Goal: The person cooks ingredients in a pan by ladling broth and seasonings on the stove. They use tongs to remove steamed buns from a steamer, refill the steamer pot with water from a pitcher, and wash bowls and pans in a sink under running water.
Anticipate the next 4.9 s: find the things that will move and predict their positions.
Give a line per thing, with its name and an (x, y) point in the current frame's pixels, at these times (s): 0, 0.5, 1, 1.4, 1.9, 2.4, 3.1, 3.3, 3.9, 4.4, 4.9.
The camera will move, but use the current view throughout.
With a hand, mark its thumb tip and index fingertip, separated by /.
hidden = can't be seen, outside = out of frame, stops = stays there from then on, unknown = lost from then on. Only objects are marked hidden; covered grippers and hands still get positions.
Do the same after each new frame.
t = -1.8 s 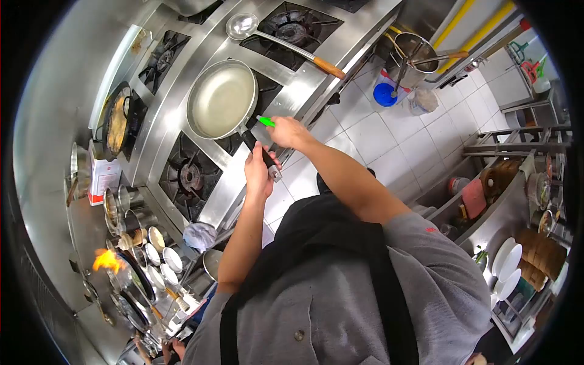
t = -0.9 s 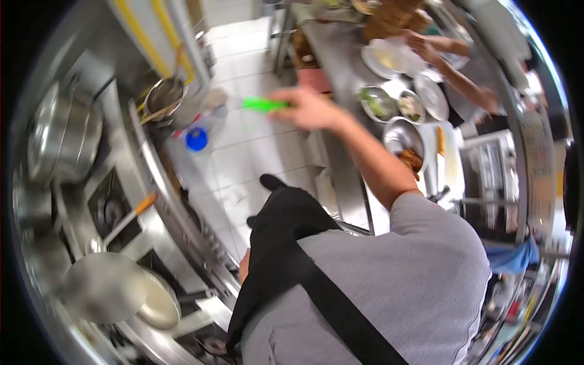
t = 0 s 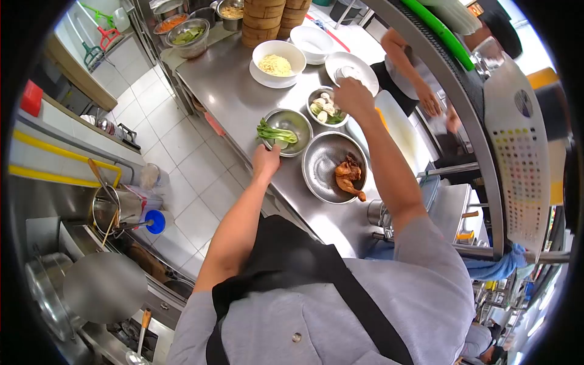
medium steel mixing bowl: (286, 132) (176, 184) outside outside outside outside outside (139, 317) (328, 114) (275, 151) hidden
small steel bowl: (328, 107) (290, 104) (128, 319) outside outside outside outside (136, 308) (331, 111) (273, 151) hidden
green bok choy: (276, 134) (172, 187) outside outside outside outside stops
left hand: (277, 146)/(275, 151) (171, 204)/(174, 201) outside outside outside outside outside (147, 321)/(147, 311) (213, 267)/(216, 267) (203, 260)/(205, 260) (236, 344)/(234, 332)
right hand: (336, 90)/(340, 88) (308, 98)/(308, 96) (119, 302)/(113, 297) outside outside outside (145, 364)/(141, 360) (145, 280)/(143, 275) (333, 109)/(330, 113) (180, 203)/(175, 191) (154, 317)/(146, 311)

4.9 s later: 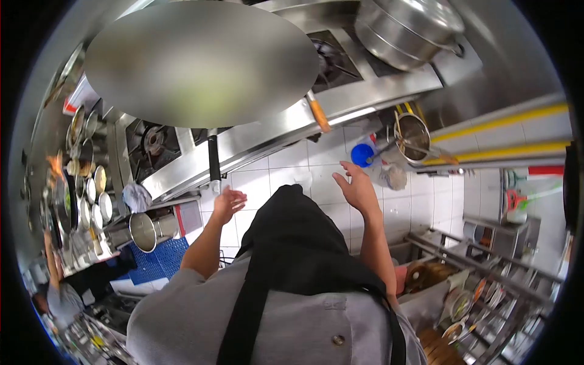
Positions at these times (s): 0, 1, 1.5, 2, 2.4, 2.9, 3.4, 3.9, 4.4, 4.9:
steel ladle with wooden handle: (310, 97) (168, 128) (135, 320) (98, 307) (70, 281) (66, 273) (65, 273) (59, 261) (55, 246) (55, 250)
small metal seasoning spoon: hidden hidden (115, 197) (101, 200) (108, 196) (103, 199) (107, 193) (102, 174) (91, 175) (102, 168)
left hand: (228, 185)/(240, 194) (160, 208)/(132, 191) (129, 314)/(134, 314) (94, 304)/(101, 305) (67, 277)/(74, 280) (63, 270)/(70, 274) (62, 269)/(69, 273) (56, 257)/(62, 262) (51, 239)/(57, 243) (52, 243)/(58, 247)
right hand: (338, 175)/(345, 163) (231, 177)/(228, 169) (107, 212)/(109, 201) (90, 211)/(92, 209) (96, 205)/(100, 206) (90, 207)/(92, 206) (93, 199)/(96, 202) (89, 183)/(92, 182) (77, 184)/(80, 186) (89, 175)/(92, 177)

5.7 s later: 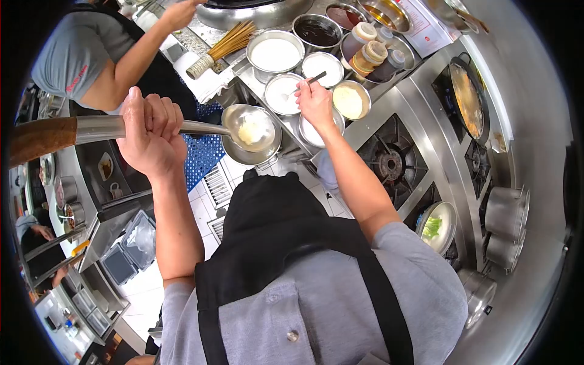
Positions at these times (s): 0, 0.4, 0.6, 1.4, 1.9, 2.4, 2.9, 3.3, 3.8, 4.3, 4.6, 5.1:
steel ladle with wooden handle: (146, 127) (144, 103) (163, 57) (429, 241) (430, 284) (437, 292) (434, 292) stops
small metal seasoning spoon: (307, 83) (320, 82) (349, 109) (329, 119) (318, 124) (318, 124) hidden hidden hidden hidden hidden hidden
squeeze bottle of orange sauce: (367, 59) (367, 59) (367, 59) (367, 59) (360, 41) (406, 60) (463, 182) (438, 247) (431, 241) (428, 241) stops
left hand: (133, 90)/(144, 126) (139, 68)/(152, 99) (169, 37)/(181, 57) (432, 199)/(449, 196) (374, 64)/(342, 44) (427, 66)/(402, 31) (476, 178)/(479, 165) (447, 258)/(448, 243) (442, 252)/(444, 234) (435, 255)/(439, 232) (437, 253)/(441, 230) (433, 255)/(437, 233)
right hand: (302, 83)/(299, 89) (318, 80)/(309, 85) (337, 109)/(338, 113) (389, 277)/(393, 268) (406, 300)/(408, 299) (426, 308)/(423, 302) (423, 304)/(419, 305) (414, 319)/(421, 312) (414, 323)/(422, 313) (422, 316)/(423, 307) stops

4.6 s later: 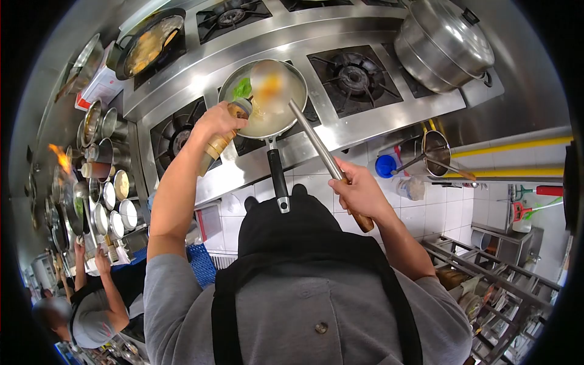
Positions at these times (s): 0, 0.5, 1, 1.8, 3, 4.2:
steel ladle with wooden handle: (316, 143) (313, 143) (295, 145) (253, 170) (277, 130) (274, 150)
squeeze bottle of orange sauce: (222, 139) (219, 144) (182, 154) (66, 172) (90, 172) (214, 140)
left hand: (246, 123)/(225, 110) (242, 133)/(225, 119) (195, 129)/(189, 121) (68, 160)/(62, 158) (89, 162)/(83, 172) (237, 120)/(233, 109)
right hand: (331, 184)/(327, 159) (327, 184)/(323, 167) (305, 189)/(305, 166) (262, 203)/(266, 200) (291, 167)/(293, 151) (285, 219)/(293, 185)

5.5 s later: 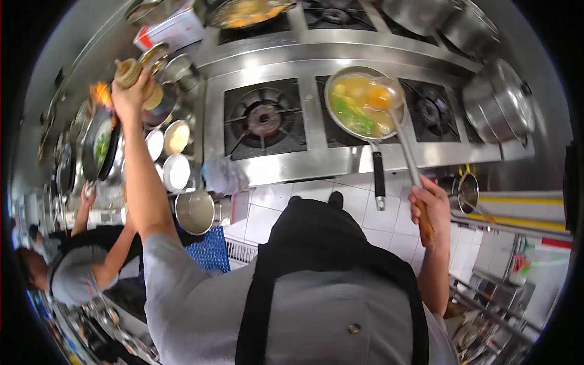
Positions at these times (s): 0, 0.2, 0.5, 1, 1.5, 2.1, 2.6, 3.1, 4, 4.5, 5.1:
steel ladle with wooden handle: (407, 155) (411, 152) (412, 153) (397, 164) (420, 161) (427, 141) (447, 154) (462, 143) (482, 206) (473, 204) (488, 220)
squeeze bottle of orange sauce: (140, 84) (137, 92) (149, 105) (151, 112) stops
left hand: (147, 70)/(129, 74) (141, 79)/(124, 86) (153, 92)/(136, 101) (152, 85)/(127, 101) (326, 158)/(325, 166) (373, 181)/(368, 187) (308, 240)/(308, 249) (304, 234)/(304, 242) (359, 231)/(352, 229) (376, 224)/(367, 229) (315, 255)/(317, 263)
right hand: (416, 187)/(414, 174) (415, 187)/(417, 169) (408, 193)/(419, 173) (404, 189)/(400, 183) (419, 204)/(423, 182) (431, 178)/(433, 156) (447, 164)/(438, 155) (458, 183)/(463, 156) (473, 242)/(475, 230) (470, 219)/(470, 214) (478, 168)/(477, 162)

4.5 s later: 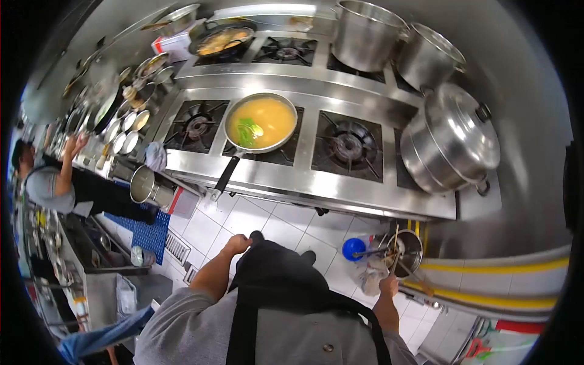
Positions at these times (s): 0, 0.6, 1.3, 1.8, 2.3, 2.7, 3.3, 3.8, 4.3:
steel ladle with wooden handle: (395, 263) (348, 262) hidden hidden hidden hidden hidden hidden hidden
wire skimmer with wooden handle: hidden (137, 32) (135, 32) (166, 23) (164, 15) (202, 5) (197, 36) (210, 38) (202, 46)
left hand: (251, 240)/(246, 244) (198, 250)/(199, 258) (153, 258)/(156, 261) (166, 263)/(172, 267) (163, 253)/(161, 252) (144, 230)/(145, 230) (135, 219)/(138, 222) (154, 231)/(152, 229) (152, 231)/(150, 232)
right hand: (387, 280)/(391, 275) (340, 188)/(343, 181) (132, 28)/(136, 32) (152, 30)/(154, 33) (162, 24)/(165, 23) (191, 23)/(198, 15) (190, 45)/(188, 47) (208, 41)/(214, 39) (205, 50)/(207, 50)

